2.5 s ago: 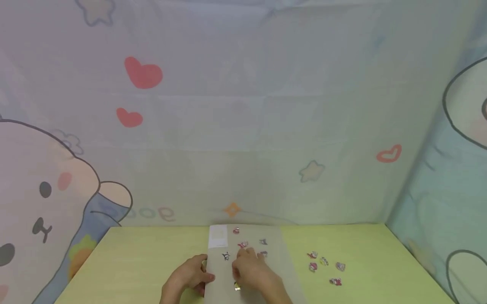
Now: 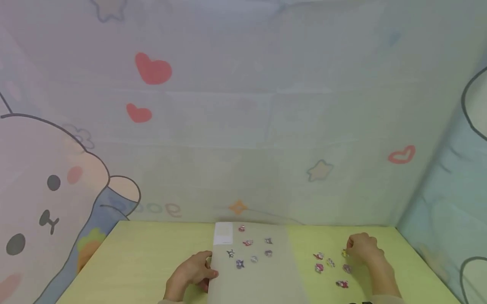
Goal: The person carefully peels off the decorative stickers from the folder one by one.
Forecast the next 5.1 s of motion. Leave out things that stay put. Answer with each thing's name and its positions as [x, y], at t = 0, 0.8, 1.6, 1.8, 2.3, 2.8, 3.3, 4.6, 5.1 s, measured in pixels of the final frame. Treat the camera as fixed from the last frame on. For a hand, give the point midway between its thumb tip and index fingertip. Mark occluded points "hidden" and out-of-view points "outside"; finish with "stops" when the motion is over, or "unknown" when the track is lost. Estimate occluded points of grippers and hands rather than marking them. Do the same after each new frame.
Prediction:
dark purple cartoon sticker: [240, 264] [240, 264] [240, 264] [240, 264] [240, 264] [240, 264] [240, 263] [282, 247] [300, 246]

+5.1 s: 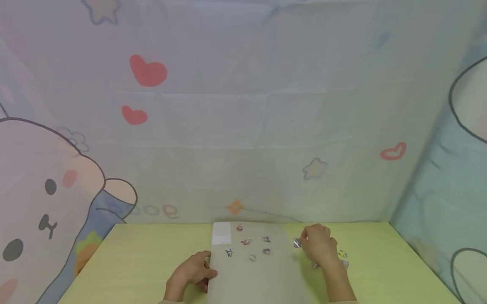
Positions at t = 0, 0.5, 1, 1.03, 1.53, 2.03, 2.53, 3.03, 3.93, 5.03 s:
dark purple cartoon sticker: [298, 243] [325, 246] [359, 258] [361, 259] [365, 266] stops
right hand: [303, 234] [330, 237] [363, 251] [365, 252] [371, 257] [355, 241] [320, 230] [276, 240] [259, 247] [269, 241]

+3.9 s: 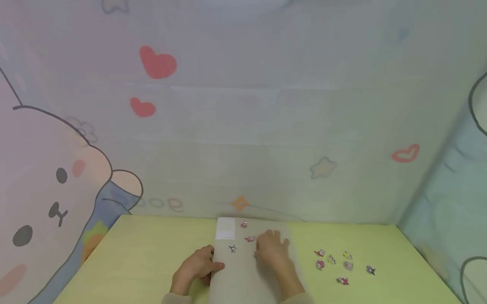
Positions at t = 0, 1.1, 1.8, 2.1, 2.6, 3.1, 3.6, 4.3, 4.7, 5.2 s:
pale blue cartoon sticker: hidden [263, 251] [280, 247] [283, 246] [299, 242] [310, 239] [327, 243] [333, 249] [332, 248] hidden
right hand: [262, 245] [273, 239] [288, 236] [292, 236] [306, 235] [316, 233] [334, 234] [339, 239] [338, 237] [317, 228]

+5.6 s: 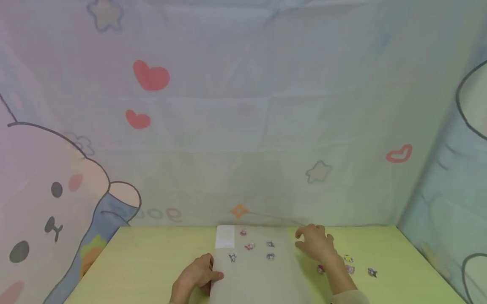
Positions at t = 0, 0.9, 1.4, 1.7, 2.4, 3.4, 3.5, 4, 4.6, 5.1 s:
gray-purple cartoon sticker: [270, 244] [270, 244] [270, 242] [269, 242] [271, 240] [321, 280] [325, 282] [331, 289] stops
right hand: [299, 234] [278, 240] [275, 237] [275, 236] [277, 232] [323, 266] [326, 269] [331, 276] [333, 275] [320, 265]

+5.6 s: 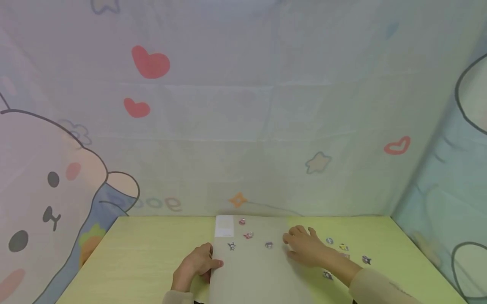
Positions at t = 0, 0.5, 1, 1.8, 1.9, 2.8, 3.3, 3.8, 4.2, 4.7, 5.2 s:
purple and pink cartoon sticker: [269, 245] [269, 245] [268, 245] [269, 245] [270, 246] [317, 256] [350, 270] [357, 275] [357, 275] hidden hidden
right hand: [290, 243] [277, 238] [276, 236] [278, 237] [279, 238] [321, 249] [352, 260] [358, 263] [356, 259] [345, 251] [311, 243]

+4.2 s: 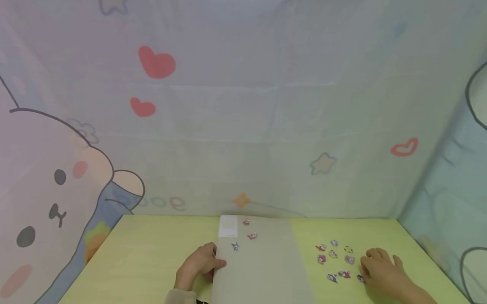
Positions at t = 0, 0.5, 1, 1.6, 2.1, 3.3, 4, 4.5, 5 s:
pink and white cartoon sticker: [252, 236] [252, 236] [252, 236] [252, 236] [251, 237] [264, 227] [302, 228] [314, 238] [315, 240]
right hand: [361, 262] [349, 253] [315, 245] [276, 236] [261, 229] [274, 219] [309, 220] [322, 228] [323, 229]

